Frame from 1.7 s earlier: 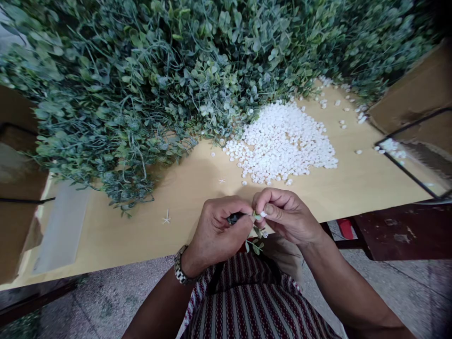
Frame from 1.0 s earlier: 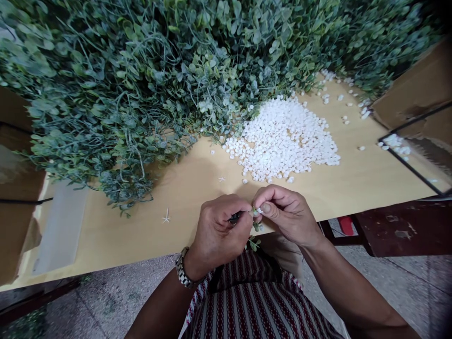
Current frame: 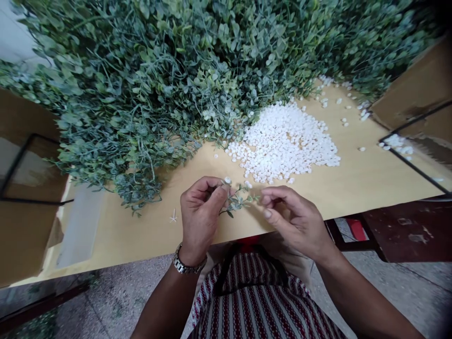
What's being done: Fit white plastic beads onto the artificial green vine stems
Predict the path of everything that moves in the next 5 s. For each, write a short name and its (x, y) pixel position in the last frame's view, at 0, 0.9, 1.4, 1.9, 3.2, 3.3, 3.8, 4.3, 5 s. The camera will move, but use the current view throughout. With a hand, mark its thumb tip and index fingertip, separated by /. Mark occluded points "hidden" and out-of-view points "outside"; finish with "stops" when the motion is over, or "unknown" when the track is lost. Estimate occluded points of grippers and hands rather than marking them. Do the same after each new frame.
small green vine sprig: (237, 199) (236, 212) (228, 205) (228, 204) (235, 209) stops
white plastic bead: (248, 185) (244, 198) (242, 205) (244, 205) hidden hidden hidden hidden hidden
left hand: (228, 187)/(228, 190) (234, 222)/(242, 217) (225, 204)/(229, 206) (228, 203)/(230, 196) (240, 207)/(246, 209) stops
right hand: (266, 213)/(261, 194) (247, 220)/(243, 222) (256, 184)/(255, 190) (254, 198)/(253, 202) (249, 201)/(248, 202) stops

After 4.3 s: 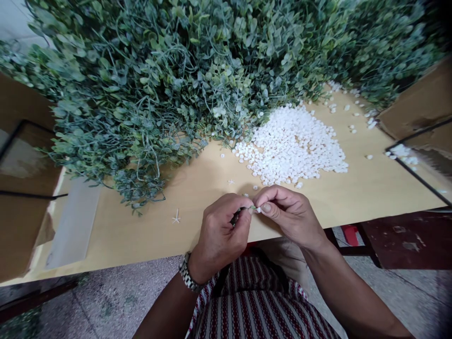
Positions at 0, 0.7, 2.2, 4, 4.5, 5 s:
left hand: (249, 211)/(256, 213) (251, 210)/(259, 212) (252, 211)/(259, 216) (116, 185)/(124, 179) (111, 153)/(117, 160) (113, 179)/(122, 184)

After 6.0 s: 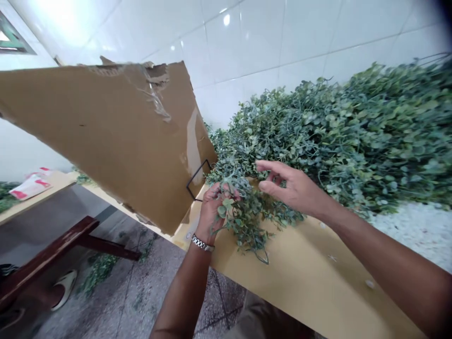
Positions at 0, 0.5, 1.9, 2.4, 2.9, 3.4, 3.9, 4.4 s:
thin curved green vine stem: hidden (284, 165) (332, 163) (311, 258) outside hidden hidden hidden
branched green vine sprig: hidden hidden (236, 226) (236, 226) (236, 226) (236, 226) (231, 221) (211, 234)
small clump of green sprigs: (249, 234) (249, 234) (249, 234) (249, 234) (249, 234) (249, 234) (249, 234) (251, 217)
left hand: (232, 192)/(229, 194) (242, 192)/(243, 179) (264, 191)/(260, 159) (279, 284)/(293, 252) outside (180, 312)/(178, 304) (223, 235)/(227, 233) (207, 251)/(210, 255)
right hand: (261, 181)/(255, 164) (276, 148)/(283, 151) (368, 144)/(370, 150) unknown

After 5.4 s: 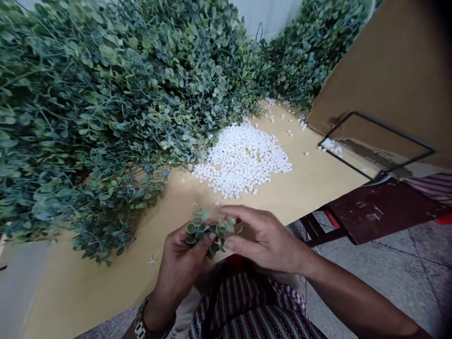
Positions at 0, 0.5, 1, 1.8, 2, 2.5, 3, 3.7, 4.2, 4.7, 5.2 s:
branched green vine sprig: (212, 231) (208, 216) (203, 217) (203, 217) (203, 217) (203, 217) (215, 222) (181, 227) (173, 244) (178, 251) (183, 260)
white plastic bead: hidden hidden (257, 195) (258, 197) (260, 197) (266, 195) (261, 203) (237, 211) (209, 220) (196, 231) (203, 237)
left hand: (217, 232)/(216, 227) (209, 222)/(210, 214) (190, 220)/(185, 205) (255, 222)/(260, 204) (260, 220)/(260, 202) (237, 221)/(241, 210) (202, 209)/(203, 211) (173, 216)/(171, 216) (171, 228)/(168, 227) (185, 236)/(188, 239) (196, 240)/(202, 243)
right hand: (230, 234)/(221, 218) (260, 193)/(256, 196) (262, 194)/(260, 196) (265, 197)/(258, 195) (264, 198)/(255, 196) (270, 198)/(264, 196) (263, 202)/(261, 204) (242, 211)/(235, 215) (212, 220)/(206, 221) (196, 232)/(196, 230) (200, 237)/(205, 232)

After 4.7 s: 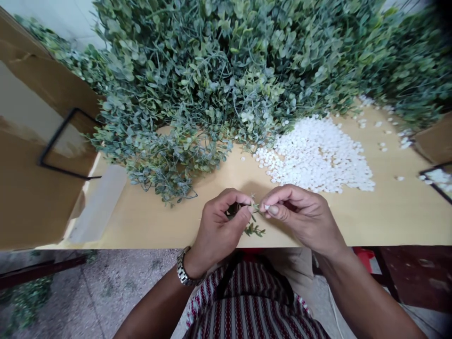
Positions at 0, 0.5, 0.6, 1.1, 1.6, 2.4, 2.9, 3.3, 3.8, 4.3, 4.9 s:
branched green vine sprig: (251, 218) (253, 228) (254, 228) (252, 227) (252, 226) (251, 225) (249, 223) (249, 221) (254, 223) (261, 230) (263, 226)
white plastic bead: (266, 207) (273, 216) (274, 216) (273, 219) (273, 220) (269, 218) (269, 217) (267, 214) (254, 206) (256, 218) (244, 208)
white plastic bead: hidden (327, 205) (327, 205) (327, 205) (327, 205) (327, 205) (327, 205) (327, 205) (327, 205) (327, 205) (316, 211)
left hand: (254, 208)/(257, 211) (263, 215)/(270, 220) (263, 216)/(271, 221) (262, 217)/(272, 225) (262, 218)/(272, 227) (261, 216)/(267, 226) (262, 215)/(269, 225) (263, 213)/(269, 221) (251, 208)/(251, 208) (269, 229)/(269, 232) (272, 217)/(266, 213)
right hand: (267, 208)/(266, 206) (274, 215)/(274, 212) (274, 215)/(276, 214) (272, 217)/(274, 216) (273, 219)/(275, 218) (269, 217)/(270, 218) (269, 215)/(270, 215) (267, 211)/(267, 213) (266, 217)/(262, 206) (267, 229)/(268, 222) (333, 207)/(323, 202)

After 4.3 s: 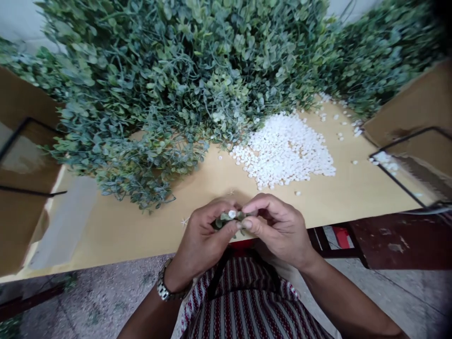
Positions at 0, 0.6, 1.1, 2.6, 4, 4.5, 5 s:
branched green vine sprig: (234, 224) (236, 221) (241, 217) (244, 221) (242, 216) (230, 218) (226, 216)
white plastic bead: (232, 214) (219, 206) (231, 209) (231, 208) (229, 202) (196, 200) (201, 198)
white plastic bead: (298, 193) (287, 200) (273, 208) (257, 212) (254, 207) (227, 201) (227, 197)
left hand: (244, 222)/(244, 225) (245, 211)/(241, 209) (254, 215)/(253, 216) (247, 213)/(250, 219) (248, 206)/(247, 211) (226, 205)/(223, 208) (224, 201)/(221, 200)
right hand: (242, 223)/(242, 216) (302, 195)/(294, 192) (273, 208)/(272, 207) (258, 210)/(257, 210) (261, 205)/(256, 201) (255, 211)/(246, 209) (250, 213)/(247, 217)

